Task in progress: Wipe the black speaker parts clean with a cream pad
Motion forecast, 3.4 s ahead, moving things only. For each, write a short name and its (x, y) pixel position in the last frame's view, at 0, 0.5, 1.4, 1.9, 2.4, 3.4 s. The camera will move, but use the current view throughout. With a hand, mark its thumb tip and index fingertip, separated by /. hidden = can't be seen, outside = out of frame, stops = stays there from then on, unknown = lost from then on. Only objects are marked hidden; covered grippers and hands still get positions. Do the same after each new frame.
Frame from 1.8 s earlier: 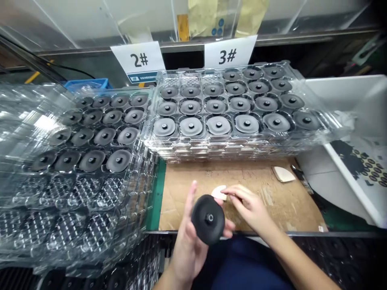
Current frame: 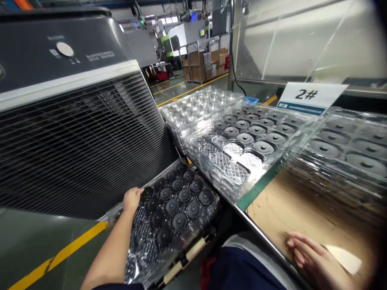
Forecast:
cream wedge-shaped pad: (345, 259) (345, 259) (345, 259) (345, 259) (345, 259) (336, 240)
left hand: (140, 183)/(138, 182) (218, 234)/(226, 232) (341, 236)/(319, 225) unknown
right hand: (295, 238)/(287, 235) (289, 227)/(284, 228) unknown

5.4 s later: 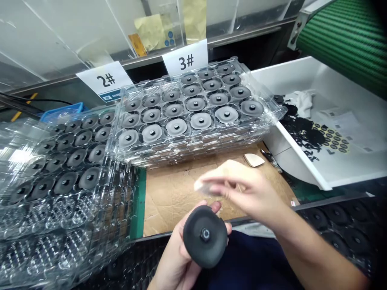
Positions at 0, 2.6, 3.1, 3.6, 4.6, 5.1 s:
black oval speaker part: (205, 236) hidden hidden (185, 227) (182, 215) (191, 230)
cream wedge-shaped pad: (204, 188) (167, 262) (174, 230) (178, 210) (187, 236) (187, 213)
right hand: (214, 193)/(201, 192) (199, 264)/(173, 258) (190, 251)/(186, 250) (199, 229)/(180, 214) (187, 236)/(172, 230) (207, 231)/(189, 229)

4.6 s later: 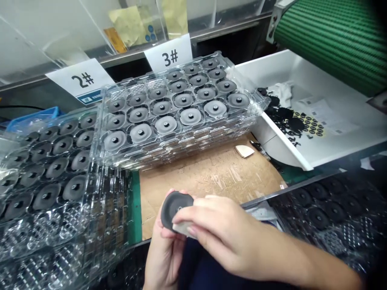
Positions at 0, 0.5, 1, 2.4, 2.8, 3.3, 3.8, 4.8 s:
black oval speaker part: (178, 211) (188, 224) hidden (182, 202) (180, 203) (178, 204) (175, 197) (173, 202)
cream wedge-shaped pad: (183, 229) (184, 204) (173, 187) (202, 184) (162, 204) (195, 196) (188, 203) (186, 201)
left hand: (181, 216)/(173, 192) (180, 233)/(179, 199) unknown
right hand: (185, 230)/(169, 227) (204, 221)/(186, 222) (189, 197)/(173, 196) (204, 188)/(195, 183) (179, 212)/(165, 207) (199, 211)/(184, 205) (195, 195)/(185, 194) (189, 212)/(177, 210)

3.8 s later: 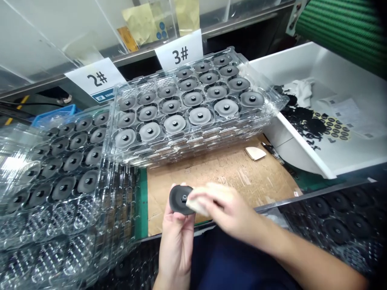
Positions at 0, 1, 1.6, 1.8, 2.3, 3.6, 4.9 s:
black oval speaker part: (183, 199) (182, 204) (179, 201) (181, 200) (187, 209) hidden (202, 227)
cream wedge-shaped pad: (197, 206) (197, 204) (212, 190) (210, 209) (193, 224) (184, 191) (197, 192)
left hand: (177, 208)/(173, 188) (183, 215)/(170, 193) (173, 210)/(166, 187) (173, 210)/(166, 185) (186, 210)/(184, 191) unknown
right hand: (204, 199)/(194, 197) (198, 216)/(186, 213) (213, 192)/(204, 186) (211, 203)/(204, 201) (187, 218)/(174, 218) (196, 202)/(180, 201) (210, 234)/(203, 228)

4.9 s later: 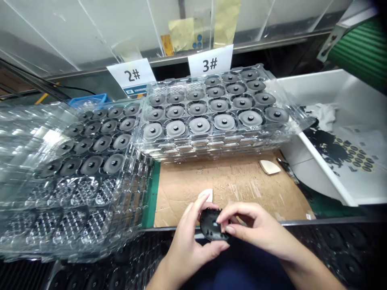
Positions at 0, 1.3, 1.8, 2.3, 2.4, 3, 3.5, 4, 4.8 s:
black oval speaker part: (214, 225) (187, 75) (194, 84) stops
black oval speaker part: hidden outside outside outside outside outside (246, 229) (200, 222) (174, 221)
cream wedge-shaped pad: (206, 196) (206, 196) (206, 196) (206, 196) (206, 196) (206, 196) (206, 196) (206, 196) (162, 211)
left hand: (223, 241)/(207, 193) (200, 73)/(194, 72) unknown

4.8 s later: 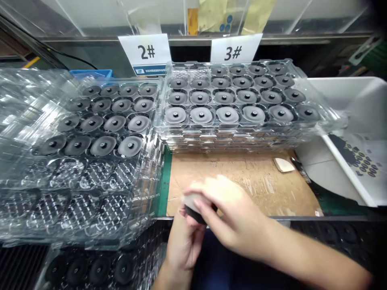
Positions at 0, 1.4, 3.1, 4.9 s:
black oval speaker part: (197, 213) (258, 222) (233, 220) (236, 218)
cream wedge-shaped pad: (192, 201) (261, 177) (238, 181) (243, 178)
left hand: (198, 210)/(193, 184) (301, 229)/(272, 190) (251, 228)/(239, 194) (267, 235)/(247, 194)
right hand: (200, 211)/(186, 203) (279, 179)/(266, 171) (262, 185)/(245, 179) (265, 182)/(250, 181)

